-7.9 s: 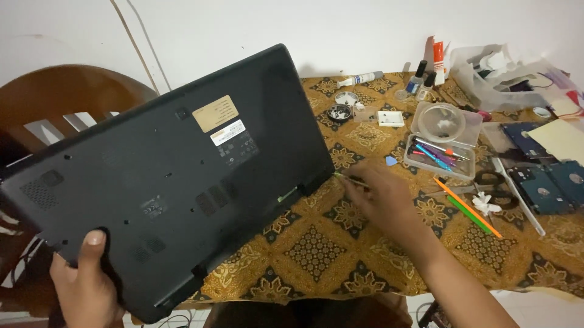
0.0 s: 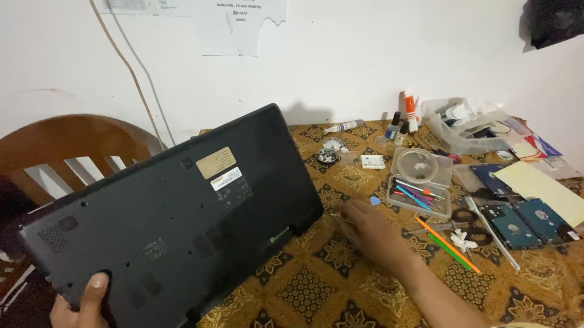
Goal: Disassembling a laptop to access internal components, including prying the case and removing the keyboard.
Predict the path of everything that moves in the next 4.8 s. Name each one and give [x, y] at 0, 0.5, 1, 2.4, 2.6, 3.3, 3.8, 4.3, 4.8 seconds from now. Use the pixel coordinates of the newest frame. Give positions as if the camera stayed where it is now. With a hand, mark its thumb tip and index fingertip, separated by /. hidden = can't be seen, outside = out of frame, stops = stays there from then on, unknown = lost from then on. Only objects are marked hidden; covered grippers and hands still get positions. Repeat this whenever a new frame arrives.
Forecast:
black Acer laptop: hidden [177, 217] [176, 217] [185, 228] [189, 228] [207, 231] [217, 235] [213, 217] [221, 216]
yellow-green screwdriver: [339, 216] [345, 216] [346, 219] hidden hidden [394, 213] stops
right hand: [334, 221]/[334, 212] [339, 216]/[338, 214] [338, 218]/[339, 214] [385, 204]/[383, 189] [334, 183]/[344, 179] [305, 143]/[297, 144] [371, 167]/[343, 180] [356, 155]/[342, 172] [353, 166]/[337, 183]

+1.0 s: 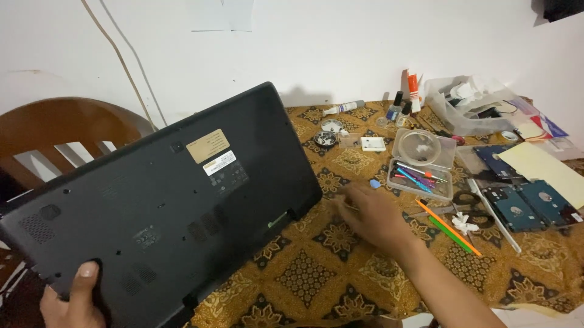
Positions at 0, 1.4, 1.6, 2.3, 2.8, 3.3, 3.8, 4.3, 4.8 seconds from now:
black Acer laptop: [170, 202] [178, 214] [181, 214] [201, 217] [212, 220] [205, 202] [215, 201] [227, 209] [227, 211]
yellow-green screwdriver: [345, 203] hidden hidden [395, 196] stops
left hand: [90, 260]/[75, 259] [111, 257]/[102, 248] [112, 257]/[111, 252] [150, 278]/[130, 282] [159, 265]/[163, 270] [139, 311]/[148, 263] [159, 290]/[163, 263] [164, 303]/[181, 272] [127, 304]/[125, 257]
right hand: [336, 202]/[338, 198] [385, 187]/[383, 172] [333, 166]/[343, 162] [302, 124]/[294, 125] [372, 149]/[342, 163] [356, 137]/[341, 154] [353, 148]/[336, 166] [365, 201]/[350, 200] [362, 217]/[358, 197]

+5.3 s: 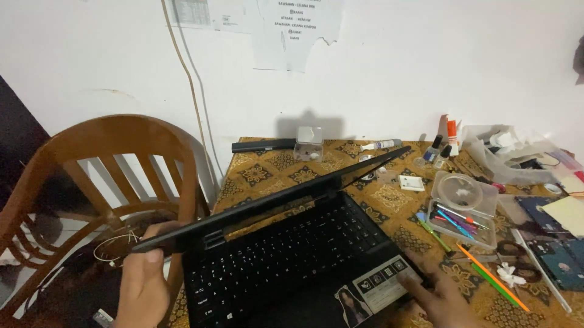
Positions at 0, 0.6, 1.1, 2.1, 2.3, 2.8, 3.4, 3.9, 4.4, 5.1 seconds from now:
black Acer laptop: [278, 241] [277, 241] [278, 224] [271, 219] [267, 219] [268, 221] [275, 217] [271, 223] [270, 225] [273, 230]
left hand: [154, 241]/[187, 228] [144, 226]/[154, 259] [151, 161]/[172, 191] [330, 209]/[310, 210] [364, 248]/[336, 217] [420, 313]/[422, 270] [410, 294]/[410, 273] [413, 327]/[412, 287] [426, 314]/[420, 275] outside
right hand: [401, 272]/[397, 253] [360, 295]/[390, 253] [363, 292]/[392, 254] [387, 280]/[416, 282] [396, 293]/[417, 287] [423, 300]/[419, 285] [424, 298]/[424, 291] [426, 294]/[420, 286] [427, 292]/[419, 287] [429, 297]/[424, 283]

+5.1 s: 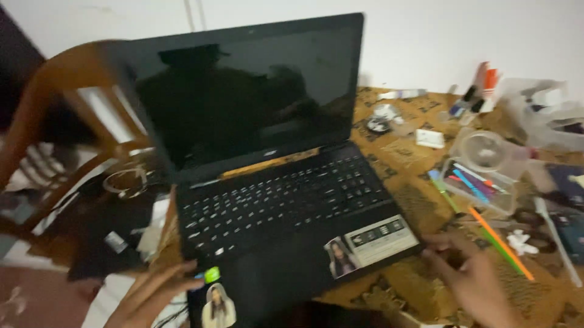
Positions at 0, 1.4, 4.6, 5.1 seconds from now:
black Acer laptop: [269, 173] [281, 169] hidden hidden
left hand: [180, 311]/[202, 279] outside/[184, 293] unknown
right hand: [425, 255]/[422, 241] [430, 247]/[432, 238] [434, 175]/[441, 173] [405, 176]/[413, 164]

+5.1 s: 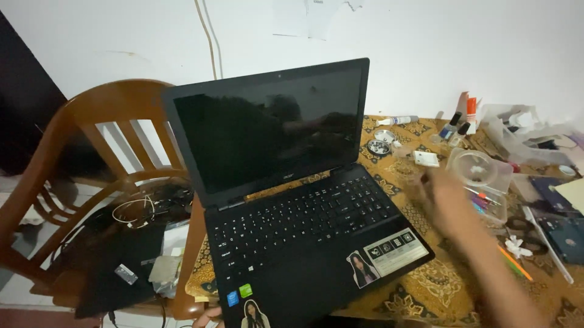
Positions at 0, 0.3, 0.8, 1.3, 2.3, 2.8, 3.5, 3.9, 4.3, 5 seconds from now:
black Acer laptop: hidden [288, 190] [280, 201] [275, 201] [278, 200] [283, 198] [287, 194] stops
blue plastic pry pick: hidden hidden outside outside outside [328, 318] [315, 323] [342, 309] [321, 321] [360, 300]

